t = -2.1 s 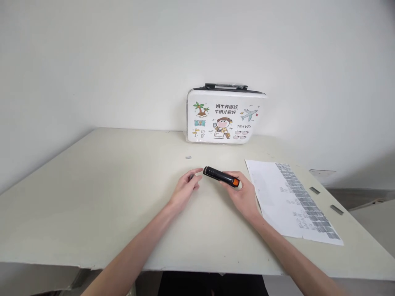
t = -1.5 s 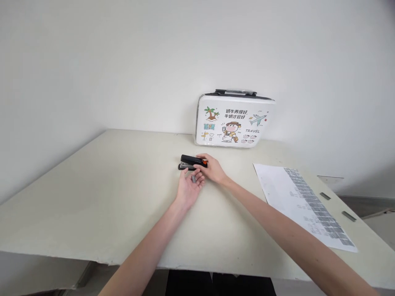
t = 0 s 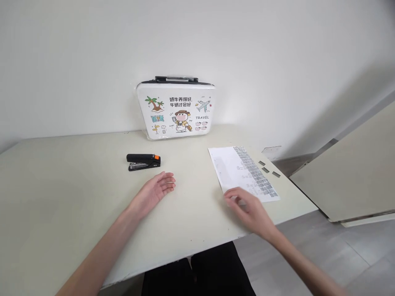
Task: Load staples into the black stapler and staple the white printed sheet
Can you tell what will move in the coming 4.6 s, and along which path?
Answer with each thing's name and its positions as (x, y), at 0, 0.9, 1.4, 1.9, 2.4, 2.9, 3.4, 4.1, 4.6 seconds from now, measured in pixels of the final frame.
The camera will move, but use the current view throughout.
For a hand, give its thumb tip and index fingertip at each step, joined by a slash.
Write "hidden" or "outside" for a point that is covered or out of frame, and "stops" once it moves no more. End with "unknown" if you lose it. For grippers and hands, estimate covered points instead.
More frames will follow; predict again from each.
white printed sheet: (241, 172) (241, 172) (241, 172) (237, 176) (223, 191) (133, 234) (122, 235) (126, 229) (128, 227)
left hand: (166, 173)/(172, 176) (164, 174)/(169, 173) (154, 174)/(152, 170) (148, 172)/(149, 171) (166, 179)/(168, 179) (156, 202)/(159, 183) (147, 195)/(151, 181) (156, 192)/(154, 177) (154, 191)/(155, 176)
right hand: (230, 199)/(227, 201) (217, 204)/(215, 209) (250, 190)/(249, 192) (246, 190)/(243, 183) (222, 215)/(219, 199) (183, 229)/(175, 213) (201, 166)/(200, 170) (201, 168)/(200, 173) (201, 168)/(200, 173)

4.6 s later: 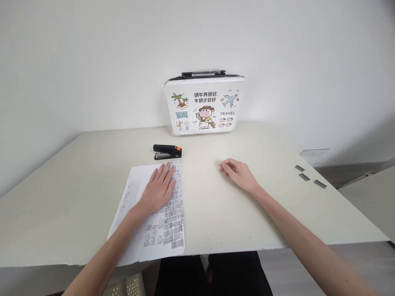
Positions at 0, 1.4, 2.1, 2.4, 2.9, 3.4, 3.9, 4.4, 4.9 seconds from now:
black stapler: (167, 151) (178, 148) (228, 175) stops
grey staple strip: hidden hidden (176, 149) (176, 149) (176, 149) (175, 148) (184, 150) (203, 174) (208, 180)
left hand: (174, 181)/(176, 167) (175, 150)/(173, 146) (223, 179)/(222, 171) (216, 178)/(210, 180) (203, 182)/(200, 181) (178, 152)/(177, 149) (183, 152)/(181, 154) (200, 174)/(203, 175) (203, 179)/(204, 182)
right hand: (222, 164)/(221, 169) (224, 160)/(221, 164) (232, 153)/(229, 156) (232, 154)/(229, 157) (231, 155)/(228, 160) stops

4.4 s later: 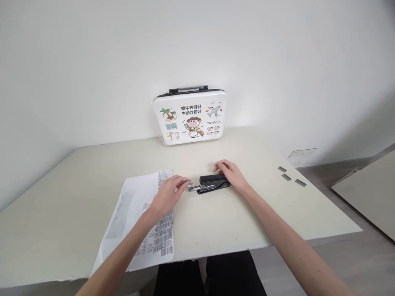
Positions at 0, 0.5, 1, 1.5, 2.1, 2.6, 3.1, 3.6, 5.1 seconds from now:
black stapler: (214, 183) (213, 183) (214, 182) (214, 182) (214, 183) (214, 183) (215, 183) (214, 185) (215, 201)
white printed sheet: (139, 218) (139, 218) (139, 218) (139, 218) (139, 218) (139, 218) (139, 218) (139, 218) (153, 215)
left hand: (188, 182)/(192, 184) (191, 187)/(193, 190) (191, 185)/(192, 189) (188, 188)/(190, 188) (192, 188)/(192, 190) (191, 188)/(191, 188) (195, 189)/(195, 188) (199, 196)/(198, 194) (193, 238)/(190, 211)
right hand: (218, 163)/(216, 168) (218, 164)/(215, 168) (218, 164)/(216, 168) (218, 164)/(216, 167) (218, 164)/(216, 168) (218, 164)/(216, 168) (218, 165)/(216, 169) (217, 160)/(213, 168) (219, 179)/(217, 187)

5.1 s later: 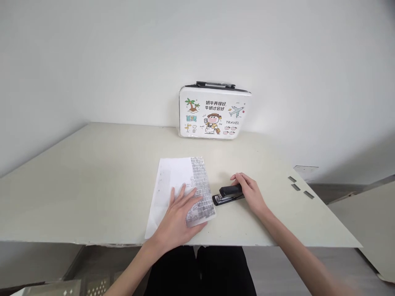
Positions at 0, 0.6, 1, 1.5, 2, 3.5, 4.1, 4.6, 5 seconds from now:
black stapler: (229, 194) (239, 201) (237, 202) (235, 201) (233, 203) hidden (241, 204) (261, 198) (283, 191)
white printed sheet: (180, 193) (190, 191) (192, 185) (197, 183) (197, 184) (196, 183) (190, 185) (202, 184) (253, 179)
left hand: (206, 223)/(204, 199) (223, 219)/(217, 197) (226, 216)/(218, 192) (231, 214)/(224, 188) (232, 213)/(225, 187) (231, 213)/(223, 189) (219, 219)/(214, 190) (186, 202)/(186, 181) (252, 196)/(240, 177)
right hand: (237, 174)/(231, 182) (241, 180)/(237, 190) (231, 178)/(228, 187) (226, 182)/(222, 192) (224, 184)/(220, 188) (221, 190)/(215, 181) (252, 195)/(249, 205) (264, 201)/(267, 207) (288, 194)/(284, 199)

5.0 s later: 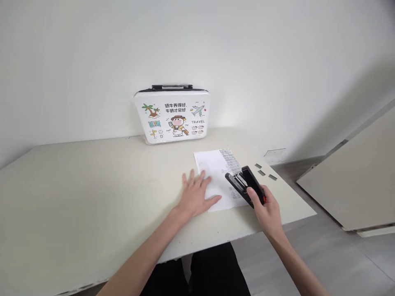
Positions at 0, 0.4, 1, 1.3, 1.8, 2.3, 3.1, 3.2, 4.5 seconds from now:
black stapler: (246, 186) (242, 186) (183, 175) (175, 175) (175, 175) (166, 179) (175, 171) (178, 170) (130, 164)
white printed sheet: (221, 178) (232, 175) (233, 179) stops
left hand: (221, 197)/(211, 179) (215, 187)/(212, 174) (152, 169)/(157, 172) (152, 169)/(157, 173) (149, 167)/(151, 170) (144, 168)/(157, 170) (151, 172)/(156, 168) (153, 172)/(156, 165) (144, 172)/(148, 172)
right hand: (248, 189)/(249, 193) (245, 189)/(245, 191) (184, 177)/(189, 176) (179, 175)/(180, 174) (189, 169)/(184, 170) (183, 183)/(172, 182) (187, 178)/(181, 175) (186, 177)/(185, 172) (139, 163)/(141, 158)

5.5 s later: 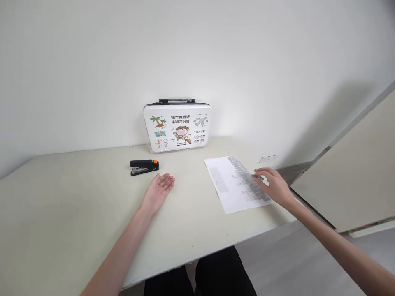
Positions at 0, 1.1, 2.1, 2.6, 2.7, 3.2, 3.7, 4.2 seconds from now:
grey staple strip: hidden hidden hidden (257, 167) (258, 163) (215, 190) (210, 190) (216, 195)
grey staple strip: (268, 183) (268, 183) (268, 183) (268, 183) (268, 183) (268, 183) (266, 180) (218, 194)
left hand: (160, 175)/(167, 175) (163, 175)/(170, 175) (163, 174)/(170, 175) (163, 174)/(169, 176) (164, 174)/(170, 176) (210, 178)/(216, 176) (203, 180)/(210, 175) (213, 186)/(218, 181)
right hand: (254, 178)/(253, 178) (255, 170)/(258, 171) (254, 171)/(257, 172) (256, 168)/(257, 169) (257, 164)/(257, 166) (220, 183)/(219, 185) (266, 180)/(266, 181) (238, 175)/(234, 173)

